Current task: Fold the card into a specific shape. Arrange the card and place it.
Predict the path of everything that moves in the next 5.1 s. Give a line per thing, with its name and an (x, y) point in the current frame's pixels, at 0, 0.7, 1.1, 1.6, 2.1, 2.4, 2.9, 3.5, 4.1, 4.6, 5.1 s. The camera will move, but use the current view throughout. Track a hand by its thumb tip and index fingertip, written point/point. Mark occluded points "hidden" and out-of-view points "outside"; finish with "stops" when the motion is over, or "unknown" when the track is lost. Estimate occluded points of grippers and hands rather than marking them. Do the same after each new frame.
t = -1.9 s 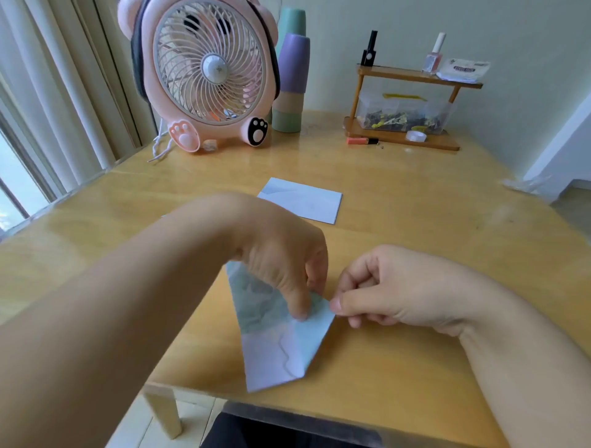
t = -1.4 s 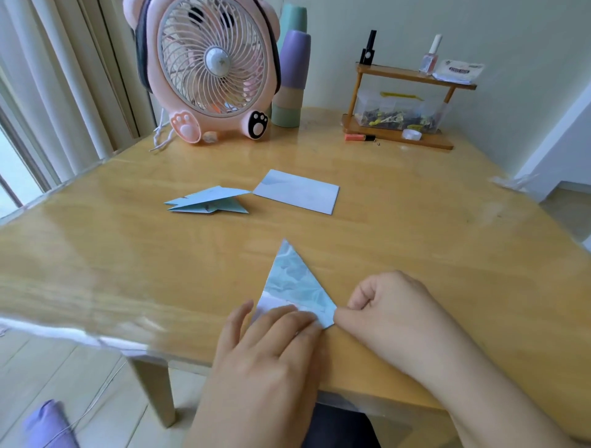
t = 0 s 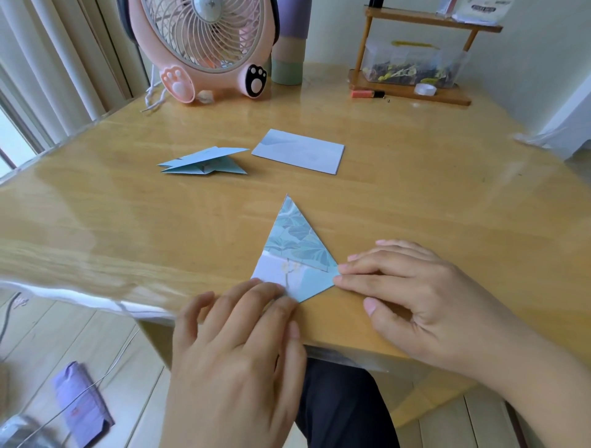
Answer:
blue patterned folded card: (294, 256) (284, 254) (281, 255) (277, 259) (303, 267) (299, 254) (287, 247) (297, 254) (319, 211) (284, 238) (284, 249)
left hand: (286, 317)/(292, 305) (285, 338)/(287, 306) (282, 341)/(287, 309) (292, 314)/(291, 311) (322, 235)/(305, 252) (304, 244)/(302, 222) (282, 240)/(284, 250) (278, 244)/(342, 210) (293, 204)/(302, 213) (278, 284)/(305, 275) (244, 287)/(260, 280)
right hand: (364, 293)/(333, 282) (331, 280)/(340, 291) (337, 281)/(346, 293) (333, 291)/(332, 284) (331, 264)/(332, 278) (335, 266)/(345, 279) (297, 254)/(307, 269) (307, 259)/(334, 257) (344, 230)/(336, 225) (317, 261)/(314, 271) (349, 259)/(354, 271)

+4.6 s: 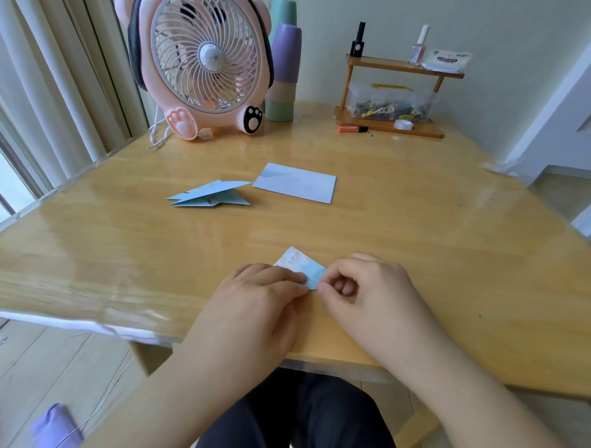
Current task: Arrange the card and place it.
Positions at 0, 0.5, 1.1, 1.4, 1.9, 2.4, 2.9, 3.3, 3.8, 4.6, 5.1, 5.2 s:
blue patterned folded card: (298, 265) (299, 274) (291, 274) (296, 269) (191, 183) (205, 195) (199, 189) stops
white card: (295, 183) (295, 183) (295, 183) (295, 183) (295, 183) (281, 191) (306, 192) (338, 283) (321, 296) (325, 277) (306, 247) (306, 227)
left hand: (288, 306)/(310, 298) (258, 311)/(269, 303) (253, 292)/(244, 311) (284, 264)/(271, 250) (176, 184)/(164, 176) (195, 187)/(197, 185) (234, 208)/(236, 153) (286, 300)/(299, 306) (247, 278)/(282, 241) (307, 272)/(294, 291) (344, 213)/(328, 161) (350, 193)/(345, 161)
right hand: (320, 284)/(319, 293) (349, 281)/(354, 292) (310, 274)/(326, 275) (306, 276)/(324, 264) (272, 174)/(266, 172) (280, 193)/(282, 183) (315, 190)/(307, 174) (347, 347)/(328, 280) (370, 303)/(355, 306) (365, 276)/(372, 291) (352, 228)/(367, 231) (361, 205)/(368, 206)

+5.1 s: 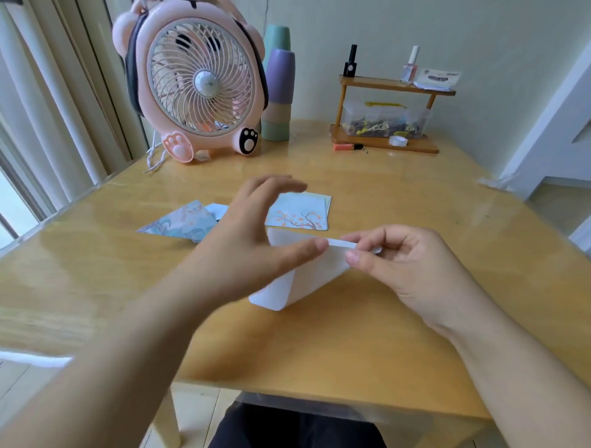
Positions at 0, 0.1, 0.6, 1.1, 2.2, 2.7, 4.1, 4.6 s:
white card: (300, 272) (300, 249) (313, 197) (317, 204) (324, 230) (327, 227) stops
left hand: (333, 246)/(317, 191) (339, 225)/(335, 189) (308, 221)/(313, 187) (306, 228)/(318, 212) (326, 221)/(337, 201) (330, 218)/(341, 200) (343, 217)/(340, 194) (345, 217)/(343, 195)
right hand: (343, 258)/(358, 261) (351, 235)/(359, 236) (355, 209)/(370, 202) (355, 218)/(351, 230) (359, 200)/(349, 211) (352, 196)/(358, 209) (372, 194)/(370, 205) (380, 190)/(376, 201)

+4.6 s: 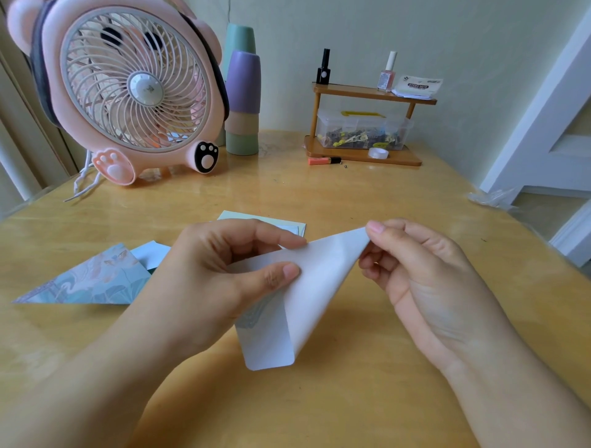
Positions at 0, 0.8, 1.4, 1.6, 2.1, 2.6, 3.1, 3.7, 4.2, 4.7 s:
white card: (299, 290) (293, 295) (288, 293) (288, 288) (292, 285) (289, 290) (279, 297) (255, 395) (225, 425) (253, 415)
left hand: (318, 276)/(314, 244) (301, 270)/(310, 247) (299, 266)/(309, 244) (298, 263)/(307, 239) (306, 270)/(306, 243) (315, 276)/(304, 221) (307, 277)/(296, 252) (288, 358)/(298, 325) (266, 390)/(273, 356) outside/(270, 435)
right hand: (366, 230)/(361, 247) (335, 261)/(319, 259) (363, 236)/(353, 250) (358, 239)/(346, 250) (346, 238)/(359, 261) (363, 232)/(358, 252) (363, 243)/(351, 259) (289, 357)/(303, 369) (325, 411)/(270, 419) (325, 395)/(264, 400)

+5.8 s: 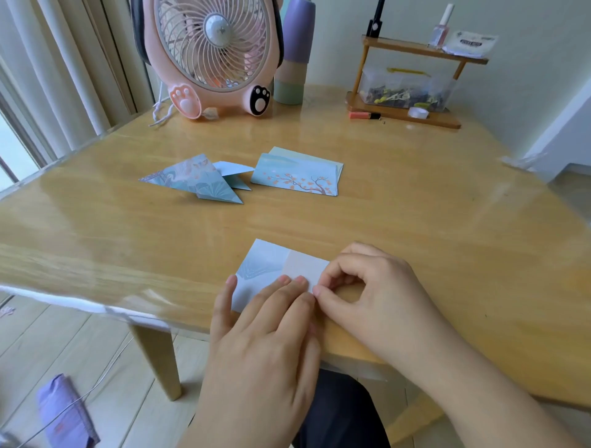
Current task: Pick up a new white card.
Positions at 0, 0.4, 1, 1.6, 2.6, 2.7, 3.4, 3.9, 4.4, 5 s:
white card: (282, 271) (283, 270) (281, 270) (281, 277) (289, 260) (294, 254) (296, 272) (300, 266) (297, 267) (296, 270)
left hand: (304, 321)/(312, 302) (297, 321)/(310, 303) (301, 318)/(308, 312) (254, 336)/(261, 333) (295, 288)/(228, 195) (304, 301)/(275, 212) (300, 307)/(297, 256) (325, 306)/(317, 266) (308, 293)/(305, 267) (320, 316)/(308, 266)
right hand: (315, 286)/(319, 297) (353, 276)/(355, 283) (316, 286)/(317, 291) (317, 283)/(320, 290) (333, 265)/(348, 246) (337, 271)/(355, 242) (358, 276)/(348, 275) (325, 286)/(313, 294) (310, 306)/(295, 310) (338, 287)/(331, 310)

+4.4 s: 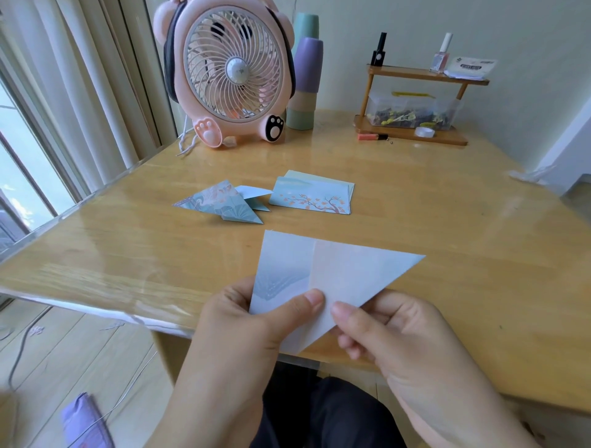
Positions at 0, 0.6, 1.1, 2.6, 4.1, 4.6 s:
white card: (319, 279) (318, 282) (323, 283) (317, 271) (341, 298) (335, 311)
left hand: (330, 302)/(326, 280) (341, 322)/(329, 279) (355, 332)/(333, 275) (355, 342)/(305, 277) (373, 382)/(360, 337) (323, 347)/(331, 322)
right hand: (332, 313)/(319, 318) (356, 295)/(350, 317) (410, 255)/(419, 281) (400, 264)/(406, 284) (370, 377)/(348, 334) (339, 383)/(340, 338)

